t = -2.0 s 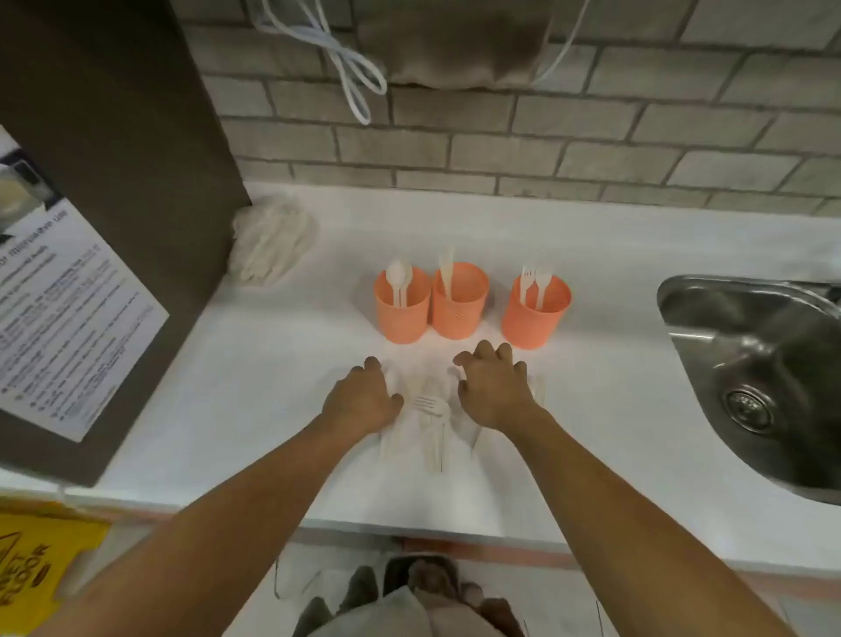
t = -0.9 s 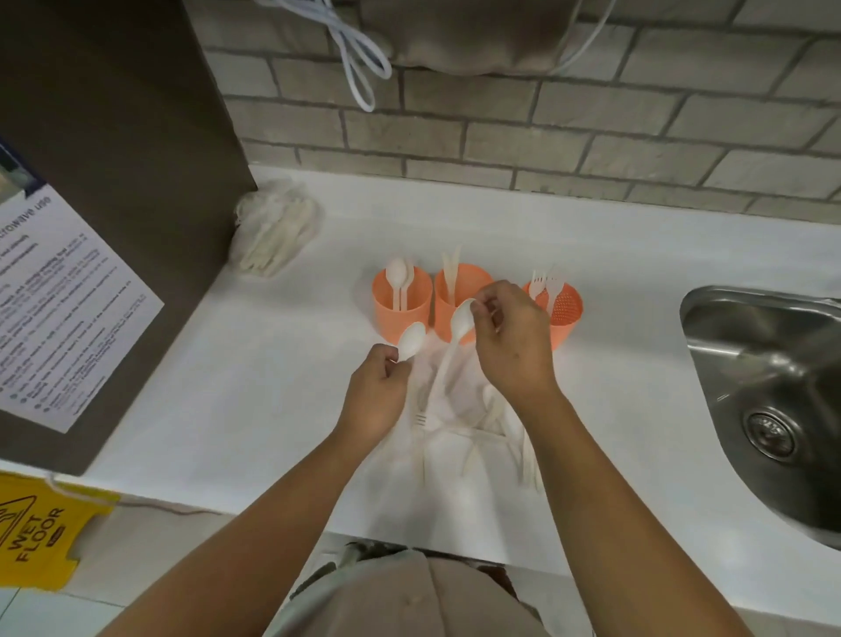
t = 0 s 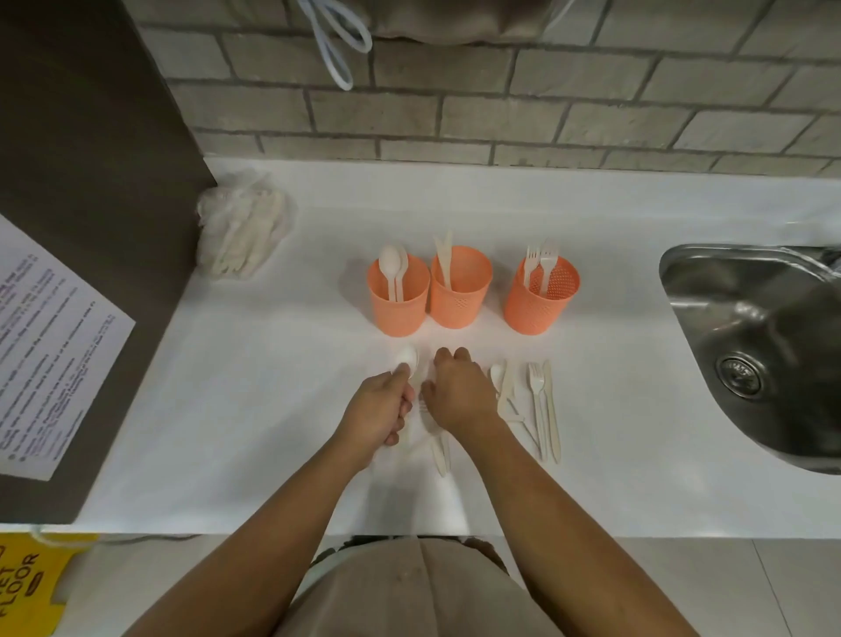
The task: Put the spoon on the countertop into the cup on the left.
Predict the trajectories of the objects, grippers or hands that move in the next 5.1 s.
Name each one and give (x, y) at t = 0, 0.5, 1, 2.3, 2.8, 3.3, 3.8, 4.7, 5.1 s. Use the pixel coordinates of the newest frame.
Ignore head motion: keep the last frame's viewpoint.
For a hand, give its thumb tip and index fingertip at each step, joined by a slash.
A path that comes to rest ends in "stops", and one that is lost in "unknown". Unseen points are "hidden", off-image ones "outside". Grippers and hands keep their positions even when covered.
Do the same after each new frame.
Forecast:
white plastic spoons: (403, 374) (397, 368) (416, 357) (447, 343) (410, 297) (399, 225) (396, 260) (396, 273) (399, 270)
left hand: (402, 366)/(409, 399) (398, 373)/(405, 391) (414, 358)/(427, 377) (449, 329)/(465, 343) (407, 285)/(430, 306) (390, 197)/(397, 155) (386, 241)/(388, 224) (385, 264)/(387, 248) (392, 251)/(372, 223)
right hand: (429, 380)/(441, 366) (453, 342)/(458, 326) (479, 345)/(475, 322) (476, 314)/(472, 301) (425, 260)/(415, 259) (413, 177)/(396, 169) (423, 234)/(406, 218) (414, 256)/(403, 250) (421, 255)/(412, 233)

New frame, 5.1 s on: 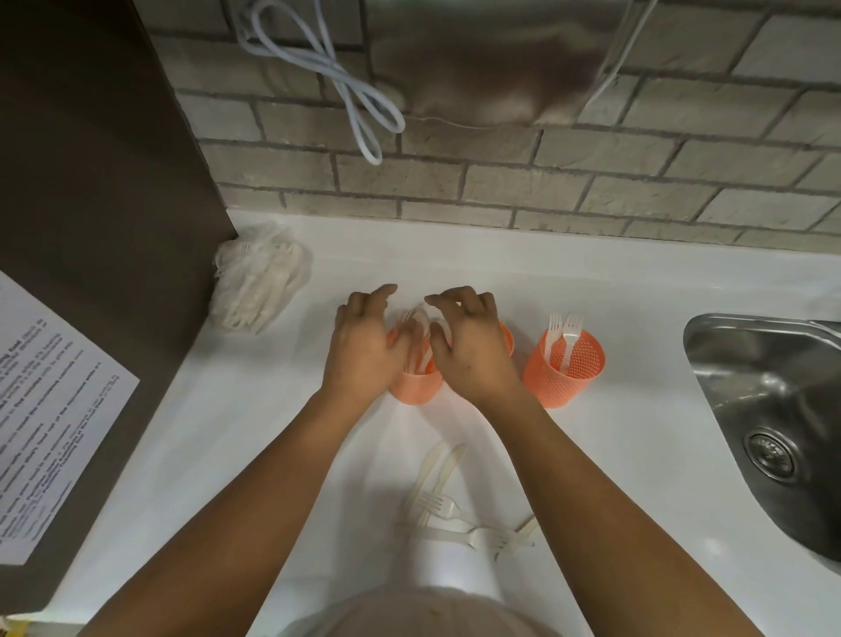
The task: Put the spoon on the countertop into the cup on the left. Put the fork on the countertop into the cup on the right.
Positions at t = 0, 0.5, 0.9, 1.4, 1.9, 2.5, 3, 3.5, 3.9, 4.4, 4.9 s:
white plastic forks: (457, 536) (457, 536) (457, 536) (465, 520) (438, 473) (422, 451) (461, 460) (482, 467) (468, 461) (484, 443) (494, 466)
white plastic fork: hidden hidden (566, 484) (566, 484) (566, 484) (566, 484) (566, 484) (586, 452) (603, 422) (544, 465) (503, 460)
left hand: (411, 322)/(391, 290) (427, 433)/(423, 414) (450, 529)/(451, 499) (453, 514)/(462, 494) (419, 481)/(428, 476) (419, 466)/(446, 463) (455, 464)/(477, 483) (478, 479)/(502, 494) (467, 473)/(492, 480) (486, 453)/(503, 468) (487, 461)/(503, 480)
right hand: (441, 328)/(432, 304) (486, 418)/(472, 400) (491, 503)/(479, 489) (499, 492)/(490, 484) (525, 478)/(503, 467) (492, 484)/(485, 476) (502, 453)/(493, 475) (568, 464)/(573, 463) (590, 418)/(604, 393) (550, 433)/(539, 415) (509, 438)/(523, 407)

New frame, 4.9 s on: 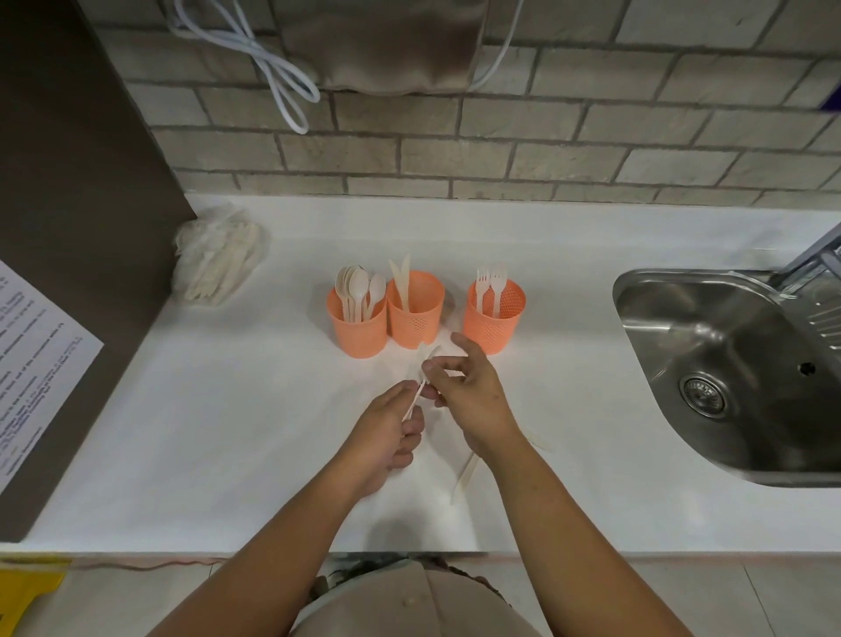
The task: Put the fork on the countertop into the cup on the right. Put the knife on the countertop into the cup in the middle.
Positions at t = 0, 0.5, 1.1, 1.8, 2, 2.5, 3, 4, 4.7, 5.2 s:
white plastic forks: (419, 390) (425, 372) (423, 382) (446, 365) (456, 350) (496, 280) (493, 252) (499, 289) stops
left hand: (412, 385)/(429, 403) (416, 374)/(434, 380) (424, 373)/(435, 377) (429, 360)/(459, 372) (457, 342)/(454, 337) (500, 272)/(491, 261) (492, 243)/(483, 206) (482, 288)/(492, 263) (427, 338)/(428, 326) (383, 441)/(357, 416)
right hand: (428, 364)/(443, 339) (432, 356)/(427, 348) (447, 348)/(449, 351) (450, 330)/(442, 346) (460, 308)/(453, 322) (503, 234)/(506, 258) (553, 239)/(550, 231) (527, 290)/(509, 275) (537, 370)/(506, 349) (489, 442)/(473, 435)

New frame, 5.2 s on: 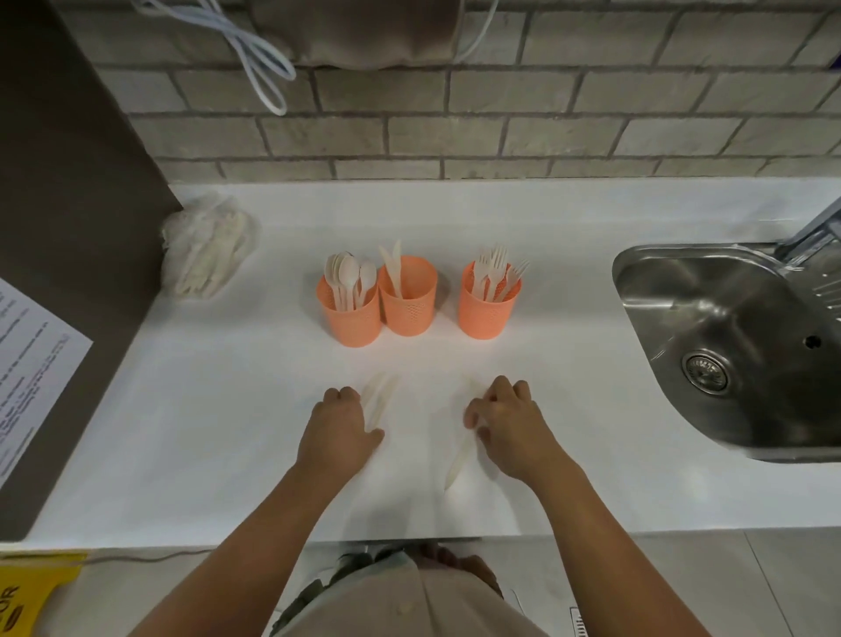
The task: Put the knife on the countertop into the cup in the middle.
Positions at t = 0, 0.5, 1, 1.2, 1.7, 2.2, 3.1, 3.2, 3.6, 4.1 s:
pair of white plastic knives: (372, 407) (377, 409) (387, 395) (390, 402) (377, 367) (407, 368) (395, 368) (394, 369) (403, 380) (415, 365)
white plastic knife: (465, 450) (449, 395) (427, 408) (416, 405) (422, 381) (428, 369) hidden hidden hidden hidden
white plastic knife: (511, 409) (511, 409) (511, 409) (511, 409) (511, 409) (511, 409) (475, 396) (462, 396) (413, 392) hidden
left hand: (379, 430)/(353, 405) (374, 426)/(362, 418) (388, 413)/(385, 406) (400, 401)/(404, 392) (375, 373)/(386, 382) (398, 376)/(397, 381) (398, 379)/(397, 399) (398, 377)/(401, 397) (397, 378)/(415, 389) (403, 366)/(423, 380)
right hand: (487, 428)/(470, 421) (469, 404)/(466, 400) (426, 412)/(430, 405) (413, 409)/(417, 400) (438, 400)/(430, 389) (427, 370)/(424, 387) (489, 406)/(493, 405) (461, 395)/(465, 386) (405, 381)/(413, 387) (418, 334)/(419, 349)

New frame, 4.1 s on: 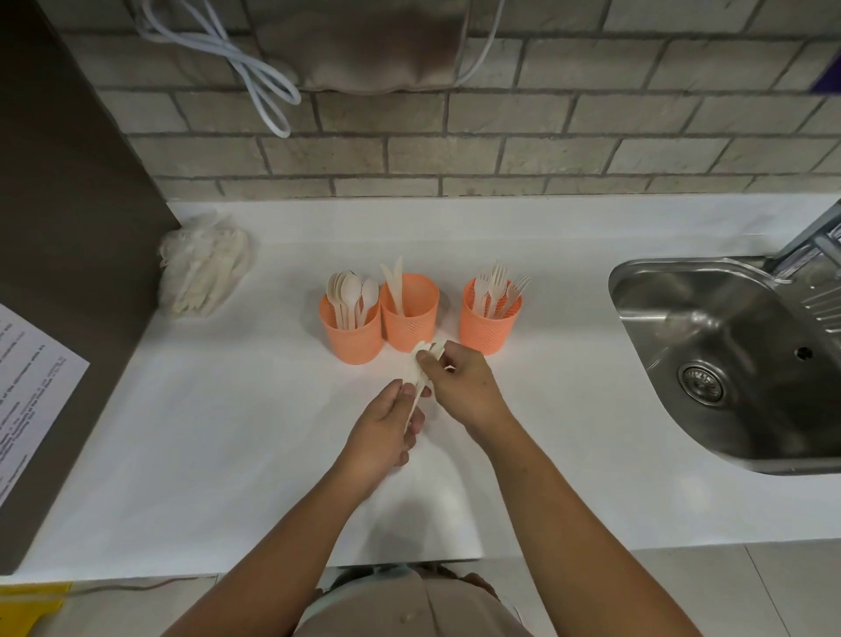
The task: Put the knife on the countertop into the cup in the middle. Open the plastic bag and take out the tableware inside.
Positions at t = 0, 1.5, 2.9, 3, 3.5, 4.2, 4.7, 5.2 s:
pair of white plastic knives: (420, 384) (422, 283) (415, 296) (414, 297) (429, 292) (426, 287) (418, 296) (418, 296)
left hand: (408, 385)/(428, 398) (396, 327)/(398, 311) (384, 274)/(406, 246) (389, 279)/(408, 249) (406, 309)/(414, 269) (408, 297)/(409, 260) (313, 288)/(303, 261) (170, 290)/(137, 270)
right hand: (423, 352)/(424, 368) (420, 248)/(424, 268) (439, 272)/(427, 263) (434, 275)/(425, 257) (431, 312)/(432, 320) (429, 307)/(429, 319) (334, 286)/(324, 283) (197, 282)/(198, 265)

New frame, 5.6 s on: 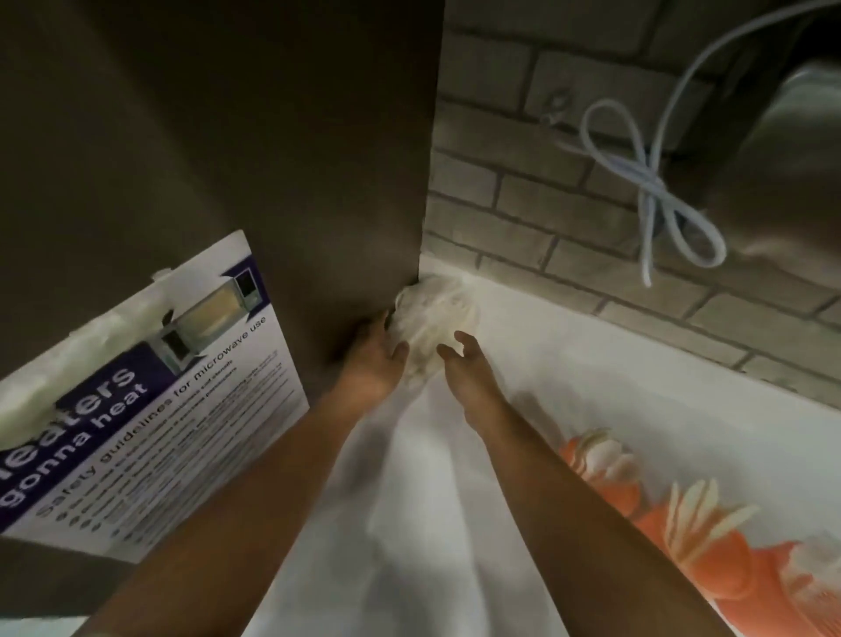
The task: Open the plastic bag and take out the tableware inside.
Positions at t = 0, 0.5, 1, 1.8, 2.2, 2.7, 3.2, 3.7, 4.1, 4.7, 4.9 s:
clear plastic bag of cutlery: (431, 323) (427, 338) (439, 479) outside outside outside outside outside outside outside outside
left hand: (404, 341)/(387, 309) (410, 378)/(394, 354) (444, 554)/(431, 548) outside/(564, 632) (578, 632)/(580, 624) (612, 592)/(612, 586) (627, 567)/(646, 614) (568, 628)/(528, 524) (556, 566)/(528, 601) (552, 598)/(546, 620) outside/(533, 597)
right hand: (442, 346)/(456, 333) (425, 364)/(417, 361) (478, 538)/(466, 517) outside outside outside outside outside outside outside outside

